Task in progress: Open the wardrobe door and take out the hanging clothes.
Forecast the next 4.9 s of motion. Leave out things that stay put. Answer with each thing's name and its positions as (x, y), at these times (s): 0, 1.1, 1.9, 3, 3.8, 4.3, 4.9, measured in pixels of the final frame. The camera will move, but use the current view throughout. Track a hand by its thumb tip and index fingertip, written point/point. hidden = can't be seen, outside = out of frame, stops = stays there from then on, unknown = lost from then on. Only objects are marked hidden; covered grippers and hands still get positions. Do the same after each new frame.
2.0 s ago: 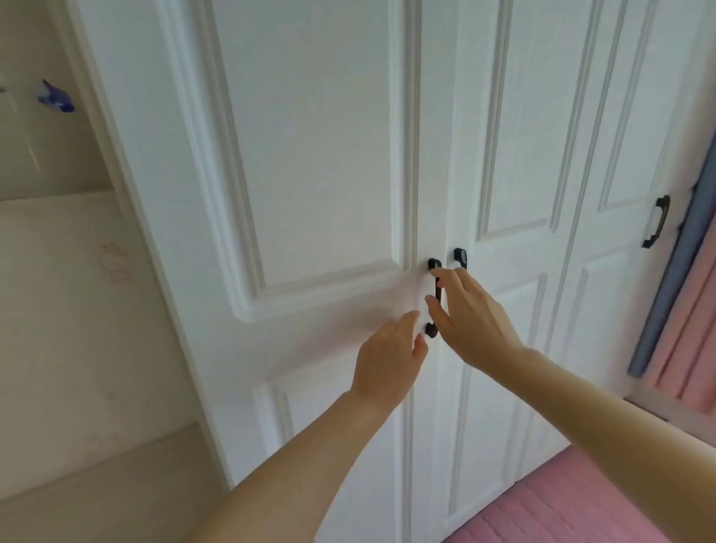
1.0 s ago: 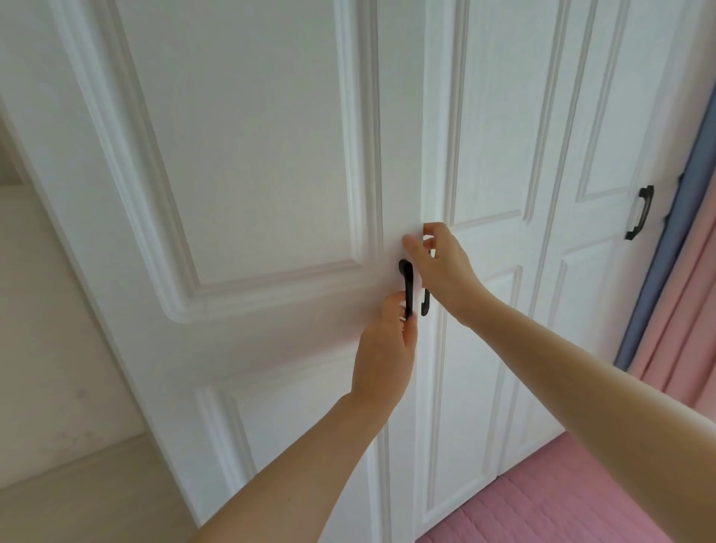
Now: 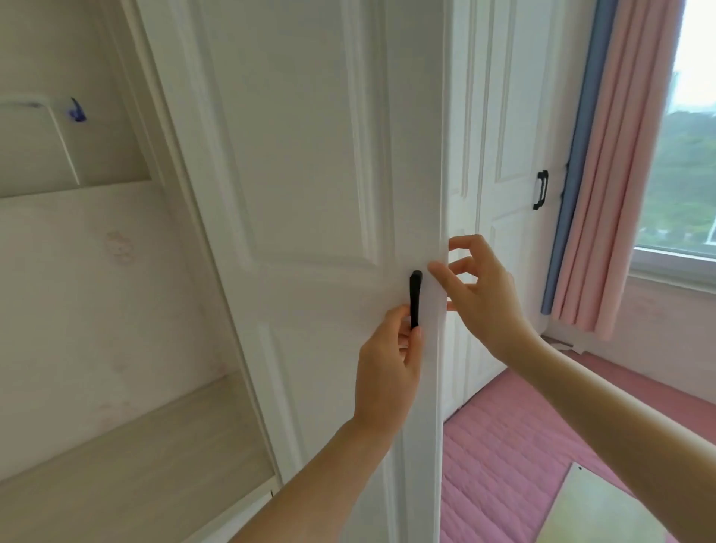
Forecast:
white wardrobe door: (330, 269) (241, 353) (223, 337) (85, 280) stops
light grey lettered T-shirt on pink hanger: hidden (319, 357) (319, 357) (319, 357) (313, 352) (308, 351) (309, 329)
black trousers on blue hanger: hidden (346, 438) (346, 438) (346, 438) (321, 338) (317, 333) (321, 324)
left hand: (418, 327)/(419, 310) (276, 499)/(205, 429) (337, 494)/(311, 428) (317, 263)/(310, 253) (290, 271)/(272, 258) (273, 259)/(274, 261) (274, 235)/(277, 239)
right hand: (430, 261)/(443, 247) (215, 407)/(231, 319) (360, 353)/(343, 319) (346, 252)/(344, 241) (307, 260)/(301, 247) (290, 250)/(291, 256) (295, 227)/(299, 240)

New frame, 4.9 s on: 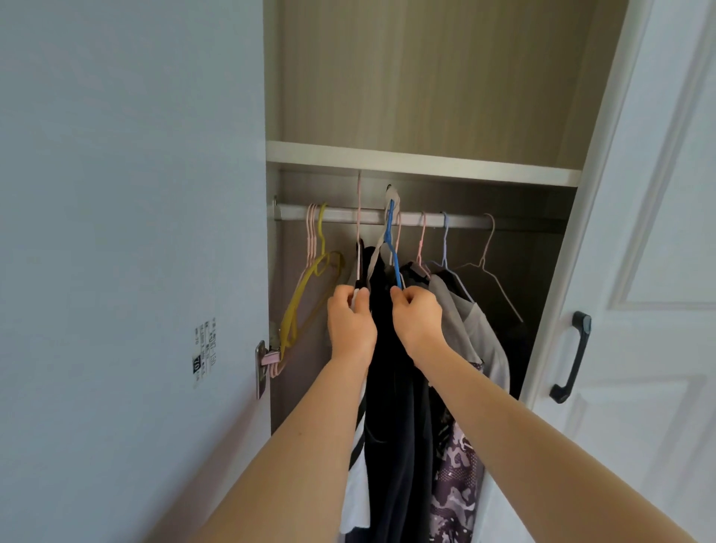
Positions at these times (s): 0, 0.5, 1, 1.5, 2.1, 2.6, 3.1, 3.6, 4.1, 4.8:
light grey lettered T-shirt on pink hanger: (357, 465) (344, 408) (346, 522) outside hidden hidden hidden hidden hidden hidden
black trousers on blue hanger: (392, 431) (400, 459) outside outside hidden hidden hidden hidden hidden hidden
left hand: (363, 289)/(366, 296) (373, 325)/(376, 331) (380, 407)/(386, 407) outside unknown
right hand: (396, 287)/(396, 307) (407, 324)/(401, 328) (440, 399)/(431, 389) outside unknown

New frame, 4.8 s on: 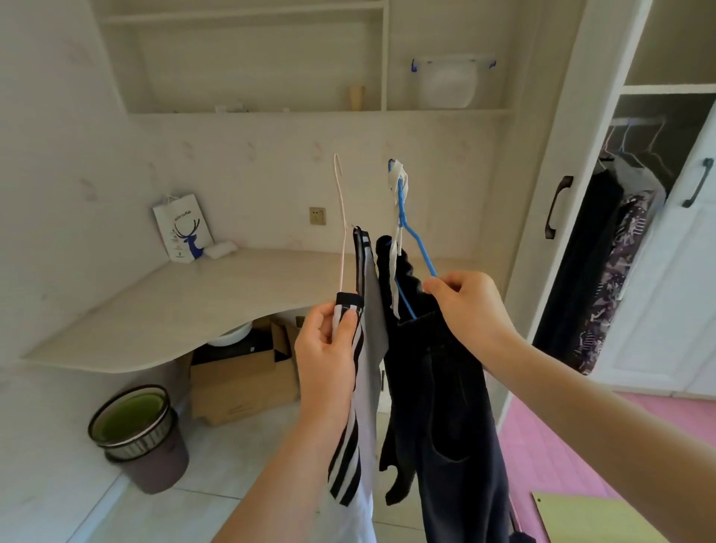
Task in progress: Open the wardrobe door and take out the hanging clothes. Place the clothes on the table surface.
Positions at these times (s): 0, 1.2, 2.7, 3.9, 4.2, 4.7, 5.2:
light grey lettered T-shirt on pink hanger: (358, 425) (267, 311) (265, 269) (221, 271) (203, 270) (192, 263) (175, 238)
black trousers on blue hanger: (447, 414) (312, 316) (321, 242) (288, 238) (196, 221) (258, 239) (221, 172)
left hand: (351, 310)/(354, 305) (297, 251)/(292, 225) (239, 188)/(238, 193) (188, 194)/(181, 206) (167, 202)/(149, 213) (131, 206)/(119, 217) (118, 183)/(95, 198)
right hand: (432, 281)/(433, 300) (275, 224)/(279, 231) (279, 205)/(280, 211) (219, 205)/(224, 198) (204, 203)/(213, 205) (197, 190)/(205, 195) (180, 165)/(188, 169)

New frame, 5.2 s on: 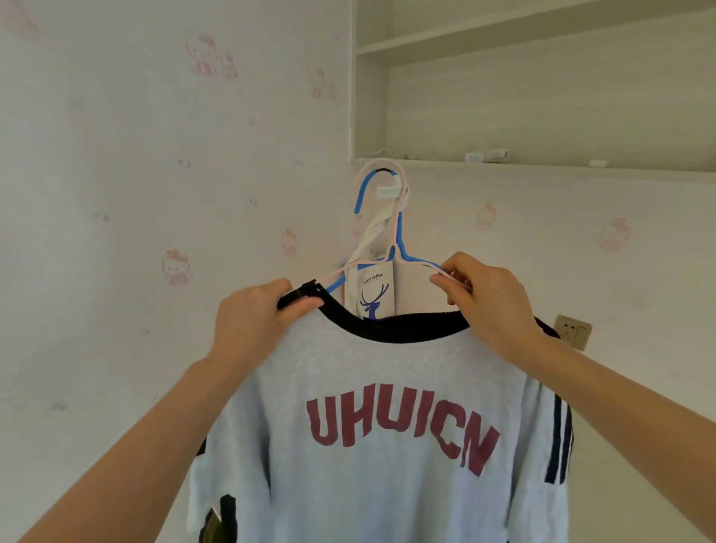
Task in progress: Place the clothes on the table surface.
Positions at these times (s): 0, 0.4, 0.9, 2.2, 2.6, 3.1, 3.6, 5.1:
light grey lettered T-shirt on pink hanger: (386, 448) (375, 361) (363, 366) (362, 460) (363, 462) (362, 467) (362, 459) (350, 449)
black trousers on blue hanger: (548, 330) (515, 368) (484, 403) (514, 495) (437, 534) stops
left hand: (317, 300)/(274, 314) (336, 233)/(298, 243) (331, 259)/(306, 267) (320, 348)/(314, 350) (306, 352)/(296, 352) (303, 353)/(294, 357) (309, 355)/(301, 349) (387, 440)/(392, 428)
right hand: (435, 274)/(442, 280) (414, 221)/(422, 228) (385, 252)/(392, 256) (370, 344)/(372, 343) (390, 350)/(397, 345) (401, 354)/(405, 359) (399, 348)/(403, 354) (427, 443)/(433, 433)

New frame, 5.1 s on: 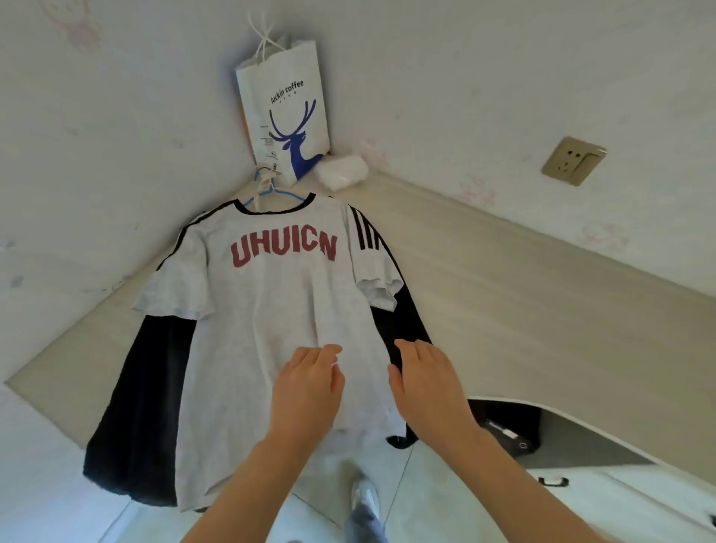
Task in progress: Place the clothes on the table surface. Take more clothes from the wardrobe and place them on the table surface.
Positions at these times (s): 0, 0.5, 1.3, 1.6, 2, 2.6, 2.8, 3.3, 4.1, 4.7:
left hand: (333, 371)/(339, 352) (362, 540)/(373, 520) outside unknown
right hand: (390, 368)/(397, 346) outside outside unknown

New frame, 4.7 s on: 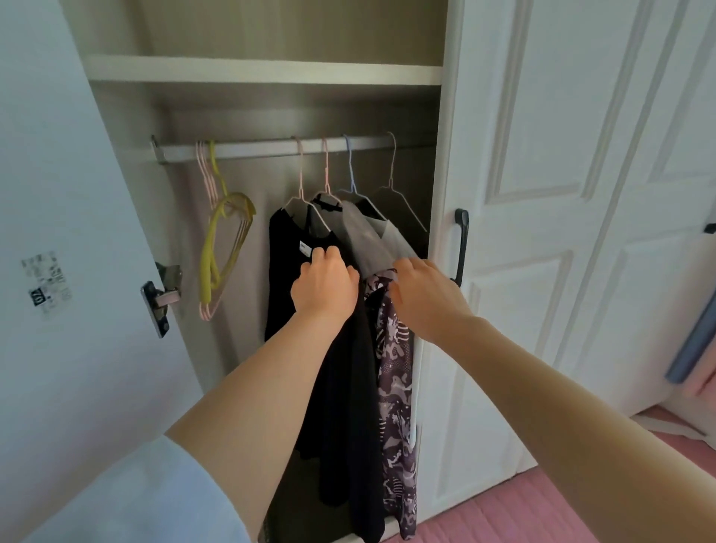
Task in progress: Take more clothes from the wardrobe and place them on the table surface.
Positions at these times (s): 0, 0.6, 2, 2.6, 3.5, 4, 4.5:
black sweatshirt on pink hanger: (336, 375) (328, 369) (316, 346) (323, 365) (362, 529) outside outside
grey and purple patterned jacket on pink hanger: (394, 364) (387, 350) (368, 331) (387, 350) (446, 475) outside outside
left hand: (349, 263)/(335, 255) (334, 265)/(306, 243) (306, 213)/(312, 210) (312, 207)/(321, 209) (345, 329)/(354, 325) outside unknown
right hand: (391, 281)/(394, 272) (368, 257)/(374, 240) (353, 220)/(354, 213) (372, 233)/(371, 230) (440, 370)/(441, 397) outside unknown

